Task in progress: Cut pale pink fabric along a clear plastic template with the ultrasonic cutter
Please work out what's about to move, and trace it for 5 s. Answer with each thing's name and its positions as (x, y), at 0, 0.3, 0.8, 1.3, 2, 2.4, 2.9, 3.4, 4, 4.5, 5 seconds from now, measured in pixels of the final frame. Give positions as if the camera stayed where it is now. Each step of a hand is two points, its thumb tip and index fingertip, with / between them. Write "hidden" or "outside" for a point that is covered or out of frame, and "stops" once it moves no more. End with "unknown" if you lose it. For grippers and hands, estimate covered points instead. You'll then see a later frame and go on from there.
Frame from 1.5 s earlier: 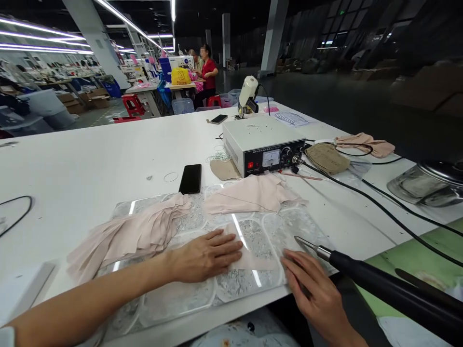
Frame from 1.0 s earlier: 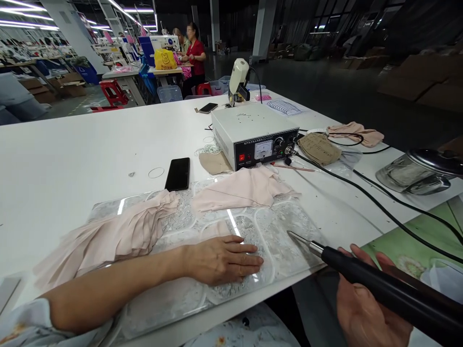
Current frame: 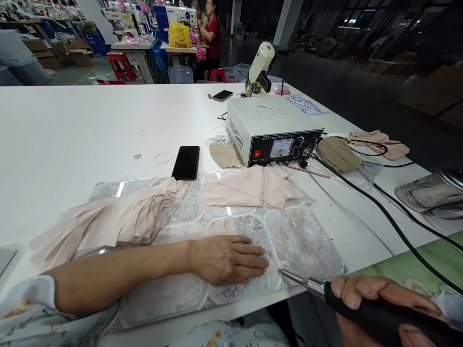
black handheld ultrasonic cutter: (383, 316) (380, 314) (376, 307) (367, 299) (356, 294) (364, 301) (368, 300) (382, 302) (375, 298) (361, 291) (349, 285)
left hand: (249, 282)/(265, 281) (249, 282)/(263, 277) (248, 282)/(266, 283) (249, 283)/(263, 283) (249, 282)/(256, 279) (249, 280)/(254, 275) (247, 262)/(250, 258) (250, 254)/(253, 257) (251, 260)/(256, 260) stops
right hand: (404, 317)/(388, 302) (397, 314)/(381, 299) (384, 301)/(378, 295) (368, 284)/(365, 285) (352, 284)/(349, 276) (373, 294)/(367, 288) (375, 290)/(365, 281) (374, 287)/(365, 279) (376, 287)/(365, 279) (361, 287)/(355, 276) (343, 278)/(339, 271)

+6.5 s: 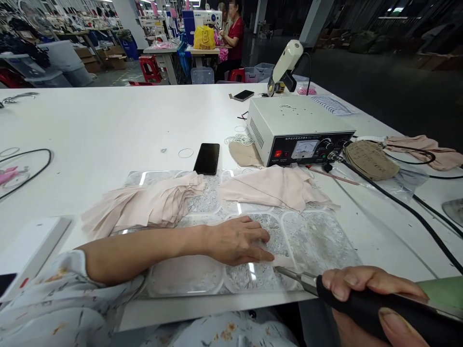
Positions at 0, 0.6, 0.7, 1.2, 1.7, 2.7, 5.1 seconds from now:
black handheld ultrasonic cutter: (378, 311) (382, 305) (384, 305) (384, 303) (389, 303) (371, 300) (321, 292)
left hand: (262, 262)/(271, 260) (253, 258)/(267, 261) (251, 258)/(270, 263) (249, 257)/(277, 267) (252, 256)/(255, 263) (252, 261)/(255, 259) (248, 264)/(249, 264)
right hand: (382, 308)/(376, 297) (384, 301)/(380, 290) (383, 296)/(382, 287) (391, 294)/(388, 286) (390, 290)/(387, 283) (378, 298)/(372, 288) (320, 288)/(318, 283)

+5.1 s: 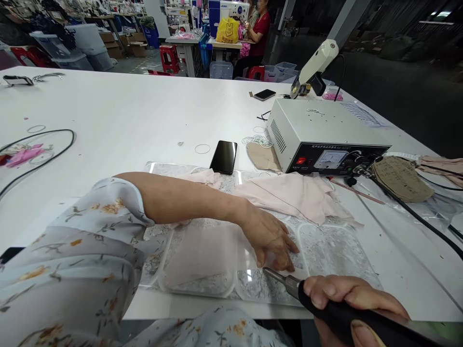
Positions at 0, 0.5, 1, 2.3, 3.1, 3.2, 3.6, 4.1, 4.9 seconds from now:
black handheld ultrasonic cutter: (358, 322) hidden hidden (461, 313) (444, 296) (441, 291) (432, 290) (433, 292) (433, 301)
single sheer pale pink fabric piece: (221, 249) (221, 249) (233, 254) (237, 245) (236, 244) (236, 243) (231, 249) (234, 252) (238, 251)
left hand: (261, 271)/(263, 271) (272, 268)/(290, 266) (259, 290)/(269, 265) (257, 269)/(271, 256) (262, 262)/(278, 253) (262, 255)/(281, 249) (255, 243)/(286, 246) (261, 244)/(283, 244) (271, 243)/(285, 241)

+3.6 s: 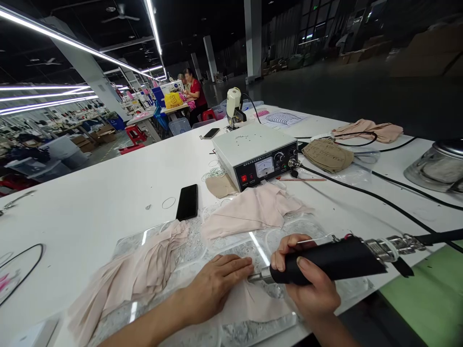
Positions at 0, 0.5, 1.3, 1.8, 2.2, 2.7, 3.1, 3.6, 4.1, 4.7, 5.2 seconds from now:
black handheld ultrasonic cutter: (333, 261) (331, 263) (339, 271) (339, 274) (335, 276) (327, 274) (309, 263) (303, 261) (299, 263) (296, 260) (310, 267)
single sheer pale pink fabric piece: (217, 299) (220, 301) (222, 298) (223, 301) (223, 303) (224, 308) (231, 313) stops
left hand: (231, 281)/(256, 269) (235, 280)/(254, 268) (240, 275)/(254, 265) stops
right hand: (301, 256)/(293, 248) (304, 257)/(295, 249) (313, 260)/(303, 253) (314, 262)/(303, 255) (312, 263)/(305, 256) (313, 260)/(305, 256) (307, 258)/(306, 251) (301, 260)/(300, 252) (294, 256)/(297, 255) (288, 254)/(290, 252) (302, 254)/(303, 252)

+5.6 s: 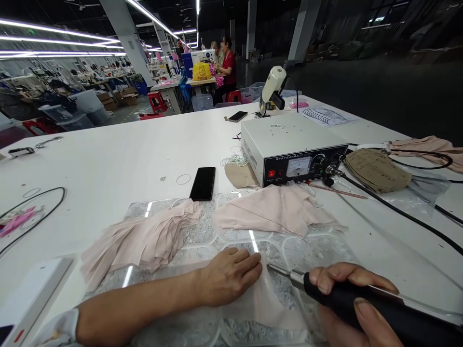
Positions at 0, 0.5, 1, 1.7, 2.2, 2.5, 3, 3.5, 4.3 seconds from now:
black handheld ultrasonic cutter: (365, 306) (361, 292) (360, 292) (364, 304) (365, 304) (379, 310) (381, 316) (380, 322) outside
single sheer pale pink fabric piece: (231, 302) (229, 302) (228, 302) (229, 297) stops
left hand: (253, 274)/(261, 266) (254, 273)/(262, 269) (257, 278)/(264, 275) (256, 286)/(266, 276) (258, 285)/(266, 276) (258, 285)/(265, 278) (257, 285)/(267, 278) (257, 285)/(268, 277) (262, 303)/(268, 289)
right hand: (358, 292)/(355, 288) (333, 271)/(335, 266) (332, 271)/(338, 267) (354, 290)/(353, 284) (340, 284)/(341, 286) (357, 290)/(356, 288) (366, 300)/(363, 298) (350, 296)/(350, 302) (399, 338)/(384, 329)

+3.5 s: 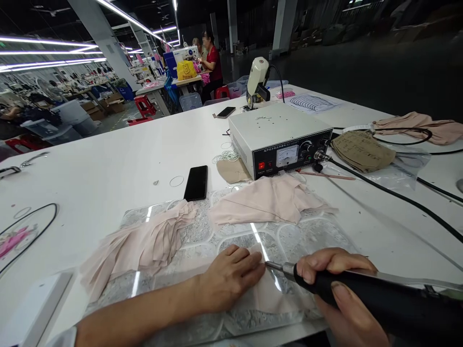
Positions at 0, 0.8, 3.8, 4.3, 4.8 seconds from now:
black handheld ultrasonic cutter: (362, 293) (418, 331) hidden outside outside
single sheer pale pink fabric piece: (228, 284) (228, 287) (221, 292) (221, 291) (223, 287)
left hand: (255, 275)/(266, 266) (261, 291)/(266, 278) (281, 329)/(282, 305) (286, 339)/(283, 309) outside/(290, 308)
right hand: (334, 274)/(336, 279) (380, 306)/(368, 299) unknown

